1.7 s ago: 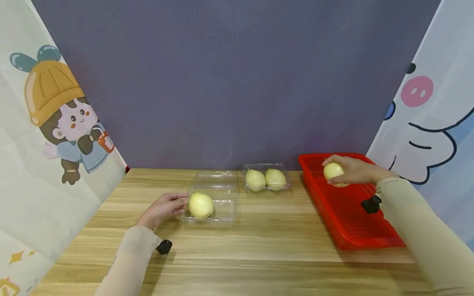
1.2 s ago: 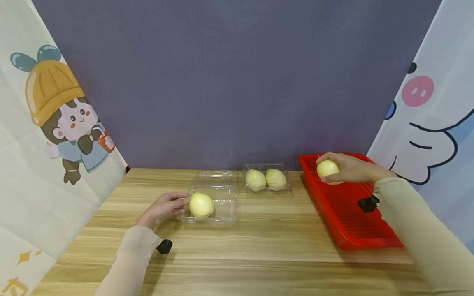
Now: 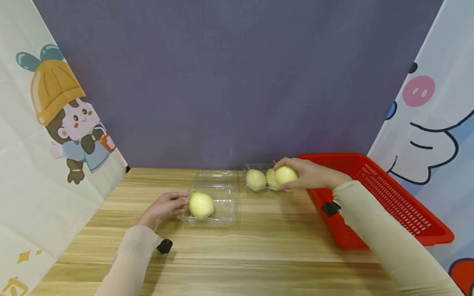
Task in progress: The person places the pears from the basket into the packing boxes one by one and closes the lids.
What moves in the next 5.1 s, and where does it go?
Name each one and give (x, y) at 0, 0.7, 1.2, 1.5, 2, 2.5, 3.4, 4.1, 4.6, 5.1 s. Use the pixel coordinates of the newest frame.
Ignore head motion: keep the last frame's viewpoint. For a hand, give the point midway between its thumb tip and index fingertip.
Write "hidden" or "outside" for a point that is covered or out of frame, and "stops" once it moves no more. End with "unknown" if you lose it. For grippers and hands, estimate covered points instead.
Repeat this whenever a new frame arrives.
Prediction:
pale yellow pear: (287, 178) (261, 185) (246, 187) (237, 191) (226, 195) (223, 197) (221, 204) stops
right hand: (280, 181) (254, 188) (240, 190) (232, 193) (219, 197) (217, 198) (214, 207) (214, 203) (225, 196) (238, 198)

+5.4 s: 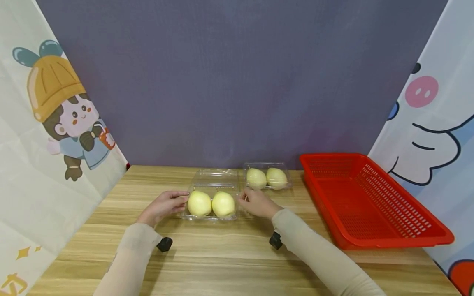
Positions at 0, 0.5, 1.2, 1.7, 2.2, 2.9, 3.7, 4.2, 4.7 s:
left hand: (188, 198) (188, 198) (189, 194) (191, 189) (191, 187) (191, 186) (191, 183) (191, 180) (189, 175)

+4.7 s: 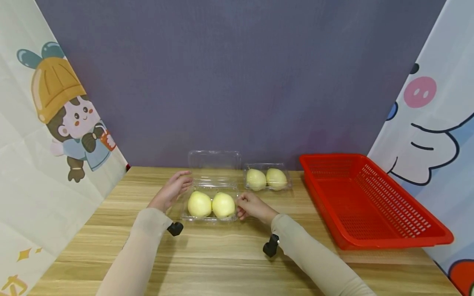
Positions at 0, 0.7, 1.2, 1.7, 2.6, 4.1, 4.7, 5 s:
clear plastic clamshell box: (212, 192) (211, 196) (211, 200) stops
left hand: (190, 176) (186, 174) (187, 175) (191, 180) (192, 190) stops
right hand: (237, 205) (236, 205) (237, 205) (237, 205) (239, 204) (238, 215) (234, 221) (234, 222)

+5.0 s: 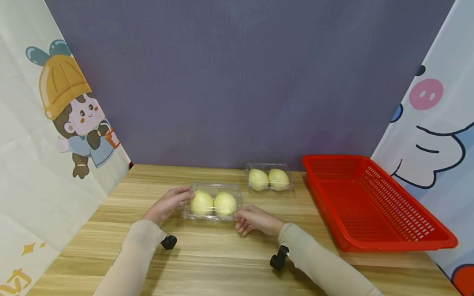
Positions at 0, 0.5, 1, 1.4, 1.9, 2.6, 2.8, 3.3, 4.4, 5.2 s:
left hand: (193, 192) (189, 195) (186, 204) (186, 208) (188, 210) (188, 211) (188, 212) (188, 211) (187, 213) (186, 203)

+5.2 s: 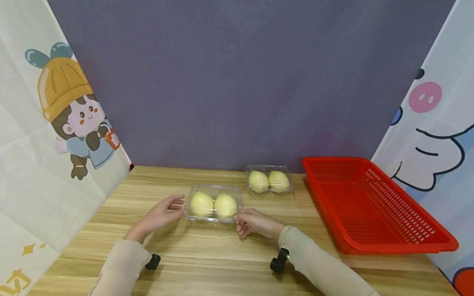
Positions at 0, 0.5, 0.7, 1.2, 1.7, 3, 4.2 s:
pale yellow pear: (226, 206) (226, 206) (226, 206) (226, 206) (226, 206) (224, 205) (225, 192)
pale yellow pear: (202, 205) (202, 205) (202, 205) (202, 205) (202, 205) (203, 204) (205, 191)
clear plastic clamshell box: (214, 204) (214, 204) (214, 204) (214, 205) (214, 204) (213, 203) (215, 189)
left hand: (186, 205) (201, 204) (202, 205) (201, 206) (200, 206) (199, 204) (201, 192)
right hand: (236, 224) (236, 224) (236, 224) (237, 220) (242, 205) (226, 210) (227, 195)

